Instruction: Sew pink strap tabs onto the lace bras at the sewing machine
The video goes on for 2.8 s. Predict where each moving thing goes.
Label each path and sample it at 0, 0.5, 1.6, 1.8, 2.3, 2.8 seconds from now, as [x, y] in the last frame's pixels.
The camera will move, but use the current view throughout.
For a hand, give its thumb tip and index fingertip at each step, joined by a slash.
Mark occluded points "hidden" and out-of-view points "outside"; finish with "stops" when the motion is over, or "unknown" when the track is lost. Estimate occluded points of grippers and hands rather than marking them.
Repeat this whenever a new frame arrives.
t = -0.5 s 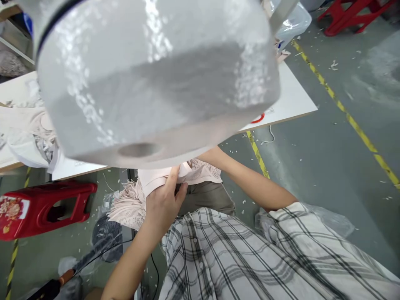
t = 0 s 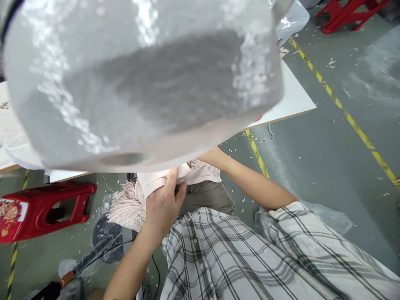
pale pink bra with strap tab: [162, 178] [162, 177] [160, 177] [160, 178] [173, 182] [206, 193]
left hand: [182, 183]/[173, 162] [184, 184]/[175, 162] [182, 185]/[170, 166] [182, 185]/[170, 166] [197, 198]/[178, 174] [202, 219]/[212, 201]

